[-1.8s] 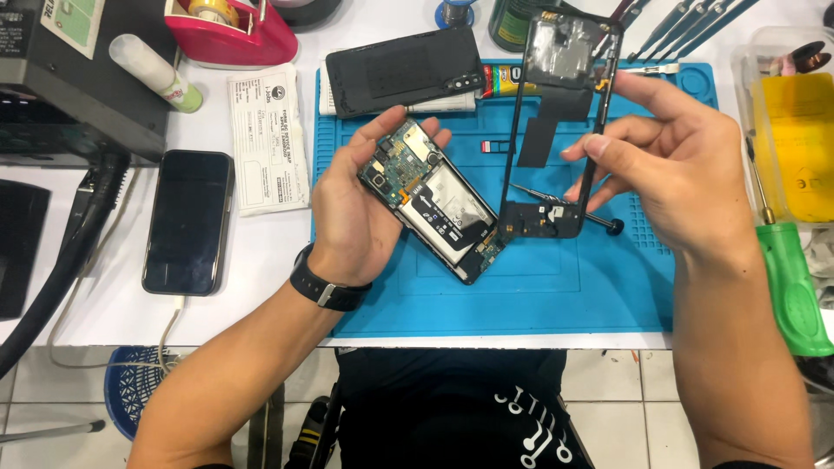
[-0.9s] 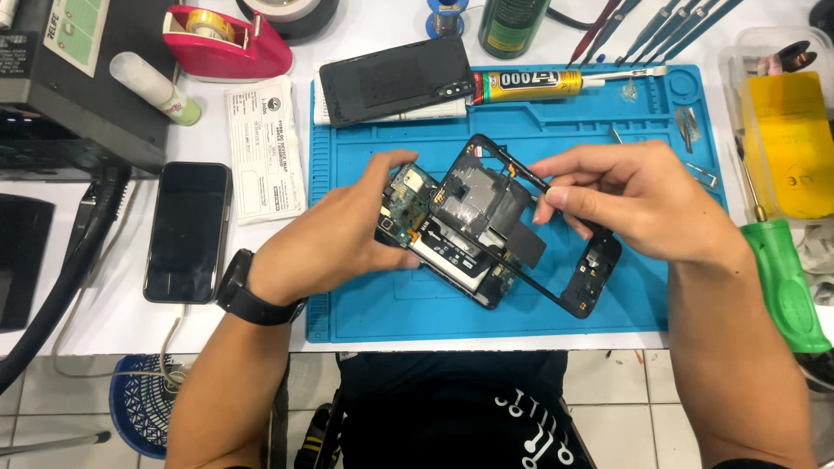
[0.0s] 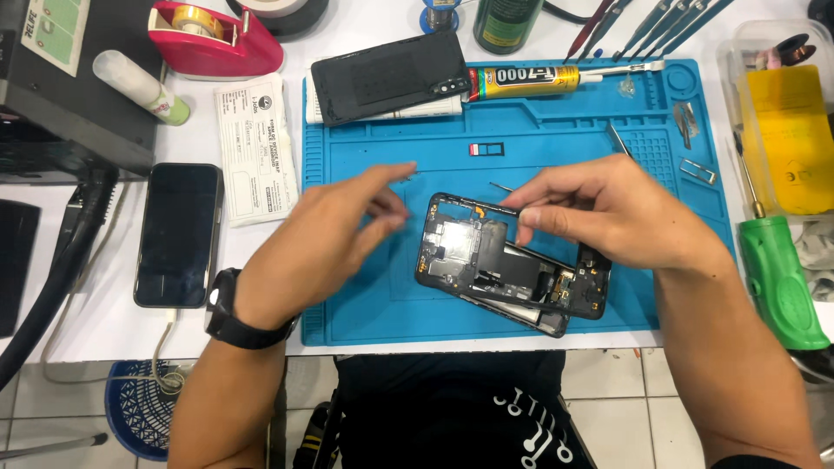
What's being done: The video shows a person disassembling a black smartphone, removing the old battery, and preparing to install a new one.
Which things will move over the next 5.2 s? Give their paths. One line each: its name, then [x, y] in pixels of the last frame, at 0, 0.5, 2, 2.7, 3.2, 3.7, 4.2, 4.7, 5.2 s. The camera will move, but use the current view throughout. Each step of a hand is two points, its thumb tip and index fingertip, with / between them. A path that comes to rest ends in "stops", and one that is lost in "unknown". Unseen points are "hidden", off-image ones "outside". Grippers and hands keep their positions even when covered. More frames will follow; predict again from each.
black plastic phone midframe: [513, 255] [496, 279] [488, 279] [483, 272] stops
metal tweezers: [622, 143] [622, 143] [675, 94] [582, 213] [576, 213] stops
left hand: [398, 223]/[414, 169] [467, 240]/[467, 239] [462, 240]/[459, 244] stops
right hand: [525, 219]/[503, 211] [503, 247]/[482, 241] [649, 107]/[656, 112] [526, 209]/[525, 209] [522, 213]/[522, 216] stops

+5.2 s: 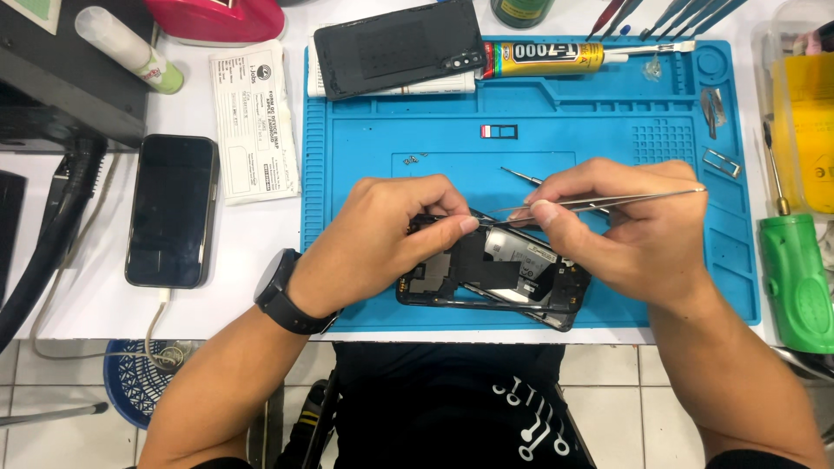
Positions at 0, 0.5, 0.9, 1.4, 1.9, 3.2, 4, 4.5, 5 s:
black plastic phone midframe: [493, 264] [493, 265] [493, 265] [494, 265] [500, 265] [501, 247] [507, 156] [466, 206] [484, 130]
metal tweezers: [602, 202] [600, 202] [601, 204] [601, 203] [615, 167] [560, 194] [596, 143] [597, 157] [623, 135]
left hand: [472, 224]/[463, 229] [472, 225]/[465, 231] [472, 224]/[466, 230] [473, 224]/[466, 229] [469, 220]/[463, 226] [458, 197]/[461, 215] [466, 191]/[460, 195] [432, 166]/[440, 181] [453, 211]/[417, 93]
right hand: [534, 199]/[536, 202] [530, 203]/[530, 205] [532, 200]/[533, 199] [531, 202]/[534, 202] [581, 175]/[547, 143] [508, 211]/[521, 207] [550, 146]/[556, 141] [552, 139]/[548, 171] [576, 108]/[569, 129]

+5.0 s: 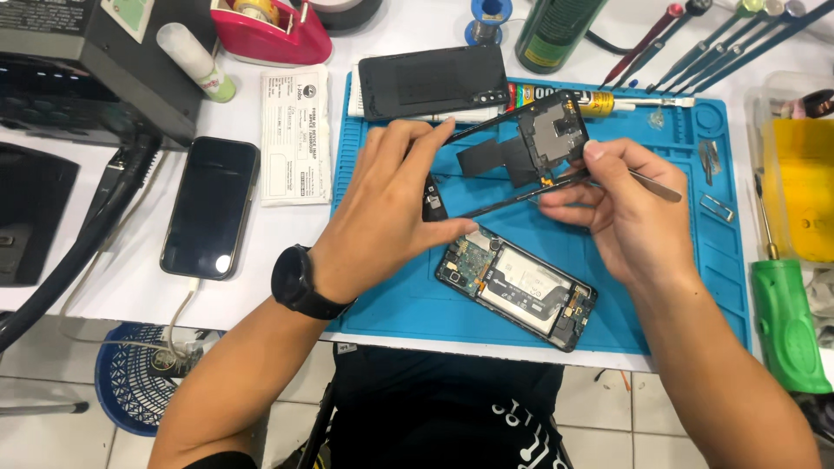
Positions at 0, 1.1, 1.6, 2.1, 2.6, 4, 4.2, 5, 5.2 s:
opened smartphone body with battery and circuit board: [516, 285] [516, 285] [516, 285] [514, 287] [511, 275] [531, 227] [513, 204] [506, 239] [506, 239]
black plastic phone midframe: [506, 159] [444, 74] [433, 78] stops
metal tweezers: [628, 173] [611, 163] [626, 159] [684, 141] [700, 205] [671, 203] stops
black flex ribbon cable: [517, 296] [517, 296] [517, 296] [517, 296] [519, 287] [539, 254] [505, 225] [494, 265] [495, 265]
left hand: [472, 229]/[452, 122] [407, 124]/[390, 23] [478, 229]/[445, 241] [470, 307]/[488, 221] [472, 304]/[486, 219] [498, 243]/[478, 115] [496, 216]/[503, 174] [501, 247]/[495, 244] [501, 247]/[497, 244]
right hand: [588, 147]/[581, 165] [578, 155]/[566, 148] [591, 155]/[581, 145] [642, 136]/[625, 119] [672, 212]/[719, 251] [559, 203]/[549, 218] [550, 194]/[543, 198] [504, 217]/[507, 210] [504, 217]/[512, 211]

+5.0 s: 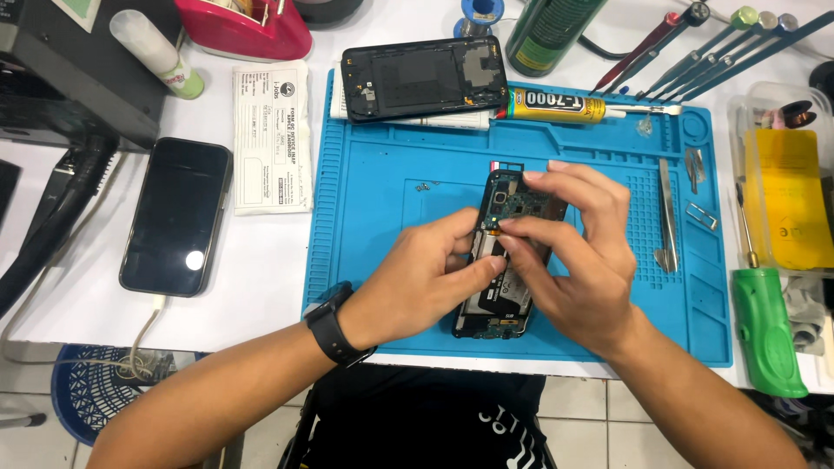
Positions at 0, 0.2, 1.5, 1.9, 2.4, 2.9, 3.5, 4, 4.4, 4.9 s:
opened smartphone body with battery and circuit board: [507, 254] [507, 254] [502, 249] [504, 249] [503, 249] [503, 250] [494, 248] [495, 248] [492, 243] [477, 212]
black flex ribbon cable: [494, 280] [494, 280] [485, 265] [487, 265] [488, 266] [489, 267] [482, 265] [485, 266] [483, 265] [472, 242]
left hand: [501, 262]/[494, 257] [502, 262]/[496, 258] [480, 222]/[497, 196] [481, 220]/[497, 197] [482, 225]/[495, 204] [486, 229]/[492, 212] [481, 217]/[481, 211] [481, 216]/[480, 213] [484, 212]/[483, 193] [459, 196]/[456, 148]
right hand: [506, 231]/[509, 224] [505, 231]/[514, 226] [545, 211]/[555, 157] [546, 210]/[566, 153] [522, 223]/[527, 218] [514, 229]/[521, 222] [499, 224]/[508, 217] [502, 221]/[509, 219] [514, 231]/[515, 228] [536, 224]/[541, 178]

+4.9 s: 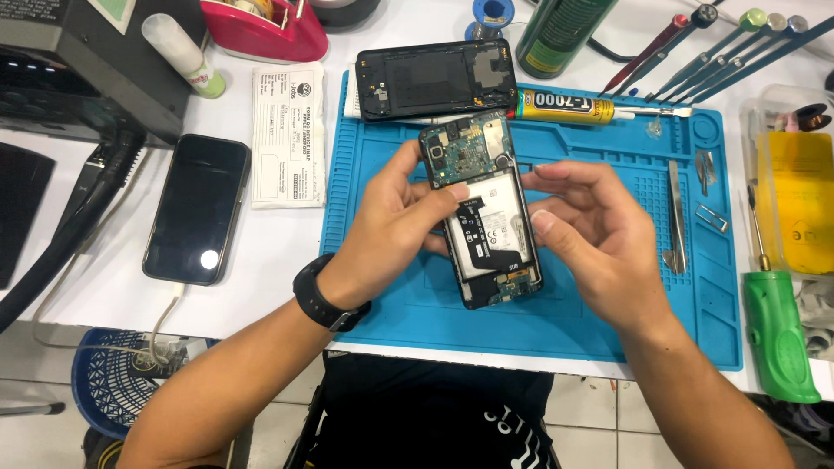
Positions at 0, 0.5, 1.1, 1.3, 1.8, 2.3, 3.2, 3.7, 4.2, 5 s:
opened smartphone body with battery and circuit board: [481, 208] [459, 184] [460, 179] [465, 170] [488, 144] [471, 151] [458, 153] [461, 159] [461, 163] [454, 161]
black flex ribbon cable: [476, 237] [461, 203] [457, 198] [459, 189] [480, 165] [463, 177] [458, 178] [459, 182] [461, 185] [474, 170]
left hand: [464, 192]/[461, 147] [441, 171]/[443, 136] [437, 167]/[446, 134] [419, 147]/[410, 172] [470, 205]/[465, 149] [492, 235]/[472, 167] [492, 232]/[470, 171] [488, 235]/[470, 175] [490, 236]/[470, 174] [482, 234]/[462, 172]
right hand: [539, 220]/[544, 176] [521, 234]/[511, 182] [511, 243]/[510, 183] [518, 233]/[517, 179] [532, 220]/[536, 170] [517, 228]/[522, 174] [504, 226]/[508, 215] [496, 227]/[501, 218] [493, 229]/[499, 222] [531, 201]/[525, 207]

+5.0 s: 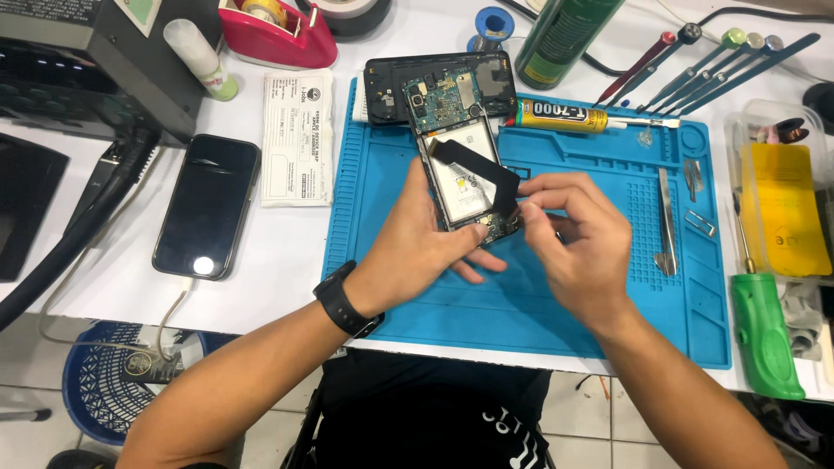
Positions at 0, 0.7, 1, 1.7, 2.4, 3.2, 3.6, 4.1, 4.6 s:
opened smartphone body with battery and circuit board: [460, 162] [459, 160] [415, 124] [387, 111] [396, 118] [500, 188] [505, 248] [491, 258] [488, 256]
black flex ribbon cable: [480, 169] [478, 178] [532, 144] [545, 92] [466, 94] [442, 79] stops
left hand: [486, 230]/[467, 173] [482, 229]/[464, 173] [451, 194]/[421, 137] [424, 178]/[394, 122] [418, 161]/[396, 109] [486, 205]/[501, 192] [412, 147]/[419, 135] [452, 297]/[469, 216] [455, 295]/[462, 217]
right hand: [532, 201]/[526, 207] [515, 212]/[521, 196] [568, 184]/[575, 177] [578, 127]/[583, 122] [485, 86]/[494, 88] [504, 196]/[495, 187] [516, 228]/[511, 238] [486, 240]/[488, 225] [697, 268]/[697, 260]

